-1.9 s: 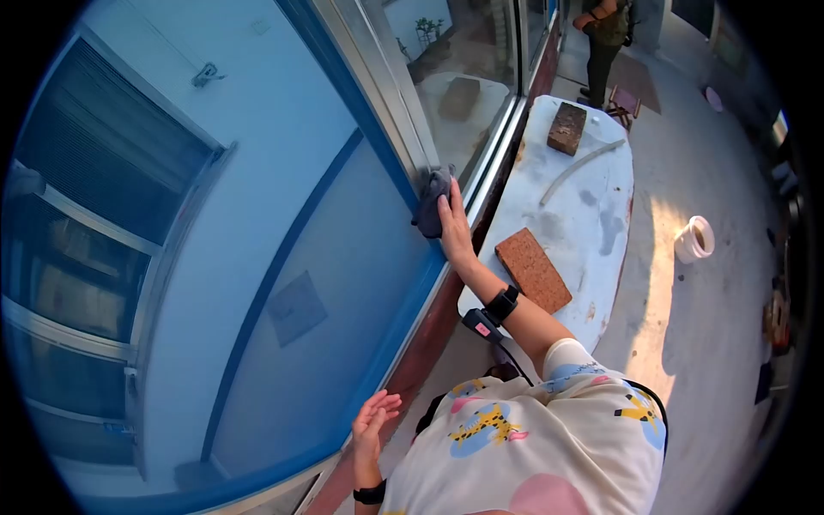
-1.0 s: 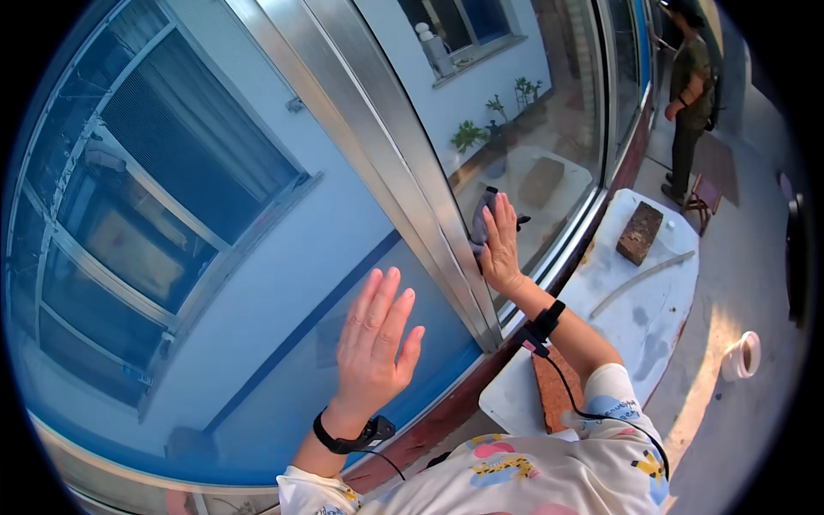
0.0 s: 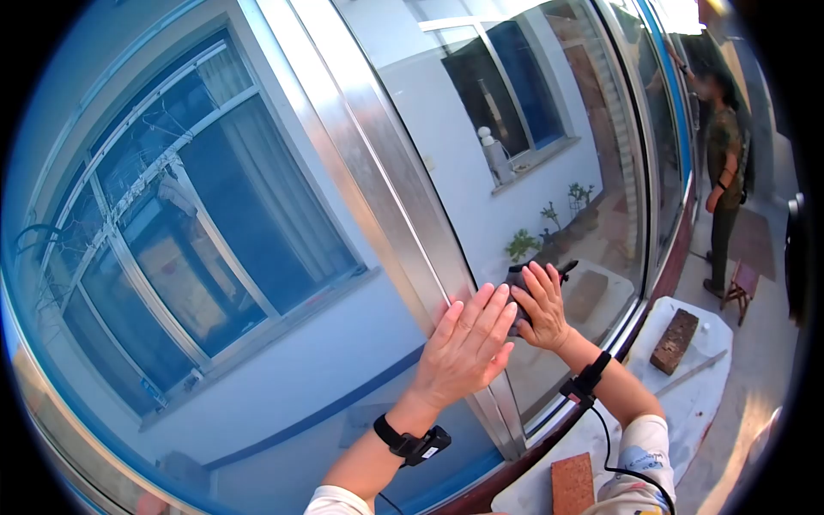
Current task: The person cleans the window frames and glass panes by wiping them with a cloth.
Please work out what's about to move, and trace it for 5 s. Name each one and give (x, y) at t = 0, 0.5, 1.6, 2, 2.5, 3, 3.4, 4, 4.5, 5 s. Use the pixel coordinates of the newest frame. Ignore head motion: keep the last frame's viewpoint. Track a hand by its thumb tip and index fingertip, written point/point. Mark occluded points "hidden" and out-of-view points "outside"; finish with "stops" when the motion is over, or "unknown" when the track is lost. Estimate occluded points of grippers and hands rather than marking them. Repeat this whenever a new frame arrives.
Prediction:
dark gray cleaning cloth: (520, 285) hidden (606, 205) (568, 357) (432, 144) (307, 99) (259, 2) (465, 345) (453, 365) (509, 443)

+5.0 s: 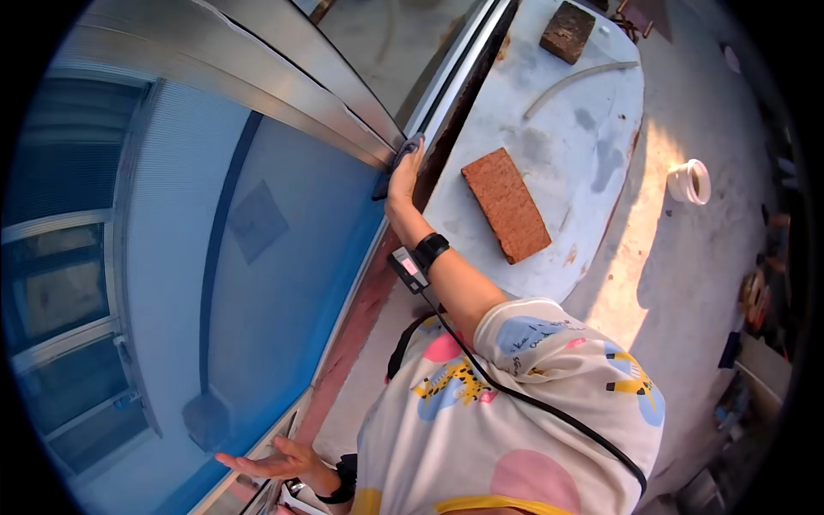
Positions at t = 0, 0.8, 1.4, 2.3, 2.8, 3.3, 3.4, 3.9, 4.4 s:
dark gray cleaning cloth: (398, 165) (423, 124) (442, 88) (428, 146) (427, 129) (437, 108) (445, 96) (422, 146) (423, 152)
left hand: (275, 436)/(236, 453) (295, 390)/(257, 383) (303, 398)/(266, 391) (320, 377)/(278, 371) (324, 393)/(284, 386) (327, 392)/(287, 387) (329, 393)/(289, 389) (336, 353)/(300, 339) (332, 353)/(297, 338)
right hand: (413, 149)/(417, 139) (440, 104)/(433, 101) (443, 91)/(445, 89) (443, 129)/(436, 131) (425, 129)/(438, 124) (442, 100)/(455, 96) (446, 93)/(460, 90) (422, 136)/(436, 131) (420, 143)/(431, 138)

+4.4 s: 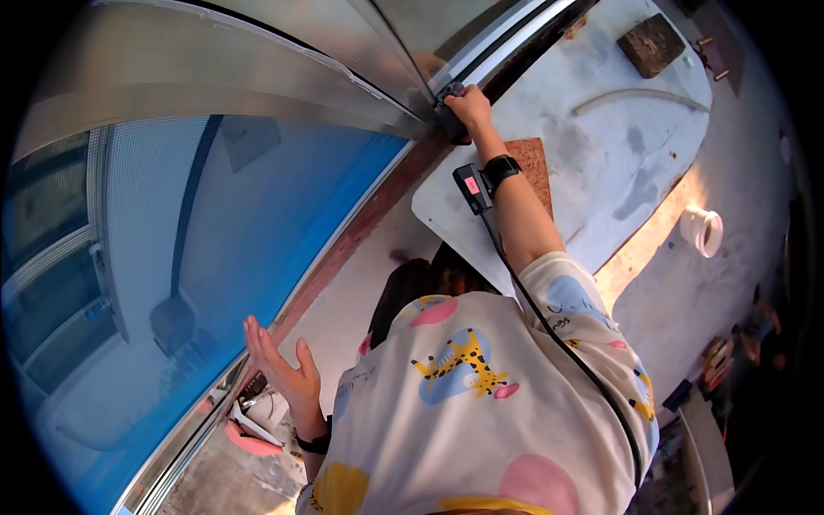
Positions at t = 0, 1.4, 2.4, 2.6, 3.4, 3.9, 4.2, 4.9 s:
dark gray cleaning cloth: (448, 109) (411, 148) (487, 62) (472, 78) (464, 106) (445, 129) (405, 169) (366, 208)
left hand: (296, 336)/(260, 322) (317, 328)/(281, 308) (309, 361)/(276, 349) (305, 355)/(272, 341) (287, 349)/(259, 334) (291, 356)/(262, 339) (298, 348)/(270, 329) (284, 359)/(269, 343)
right hand: (448, 99)/(462, 96) (411, 147)/(426, 137) (478, 70)/(492, 61) (457, 89)/(477, 80) (456, 110)/(468, 96) (430, 143)/(440, 131) (417, 174)/(426, 152) (380, 199)/(399, 177)

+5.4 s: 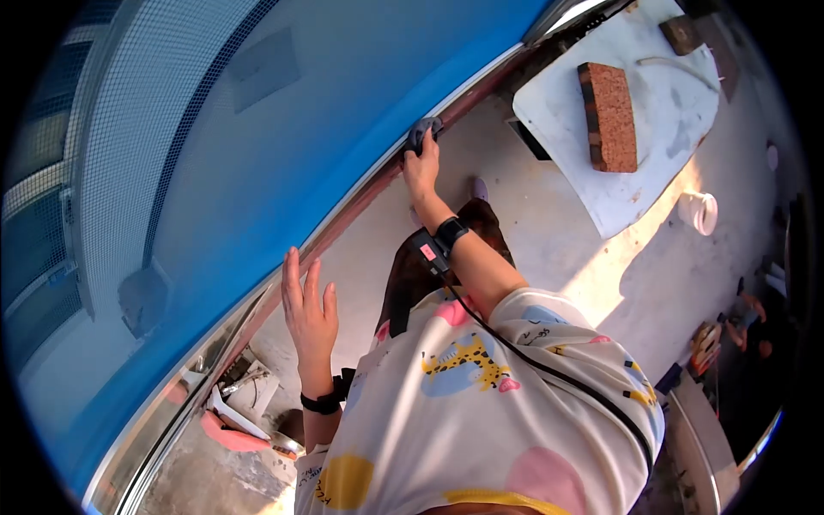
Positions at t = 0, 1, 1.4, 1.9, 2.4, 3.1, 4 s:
dark gray cleaning cloth: (421, 133) (472, 80) (370, 178) (443, 124) (344, 218) (278, 370) hidden
left hand: (326, 288)/(316, 272) (346, 323)/(343, 315) (320, 346)/(315, 337) (326, 354)/(319, 343) (339, 356)/(327, 345) (277, 373)/(264, 352) (251, 434)/(224, 434)
right hand: (417, 150)/(432, 123) (448, 104)/(475, 78) (349, 209)/(372, 180) (441, 123)/(453, 103) (359, 217)/(349, 202) (269, 364)/(257, 342) unknown

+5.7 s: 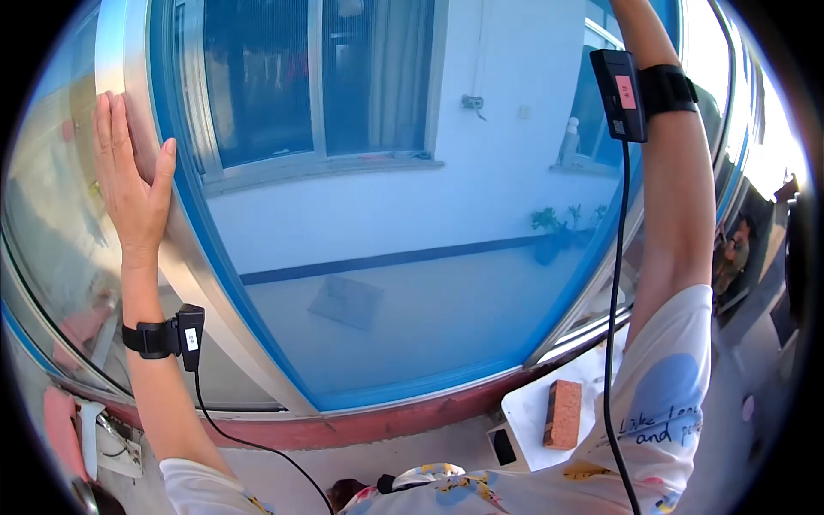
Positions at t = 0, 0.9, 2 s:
right hand: outside outside (533, 266)/(515, 261)

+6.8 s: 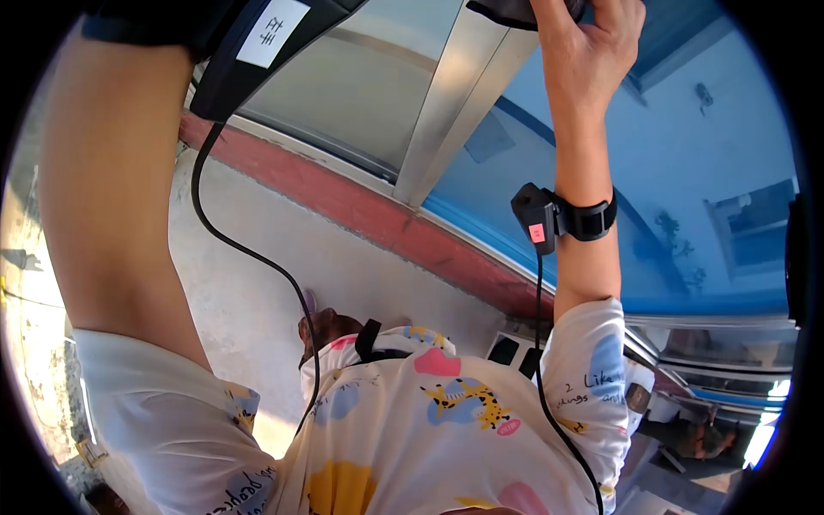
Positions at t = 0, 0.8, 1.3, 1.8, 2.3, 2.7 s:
dark gray cleaning cloth: (515, 12) hidden hidden hidden outside (485, 10)

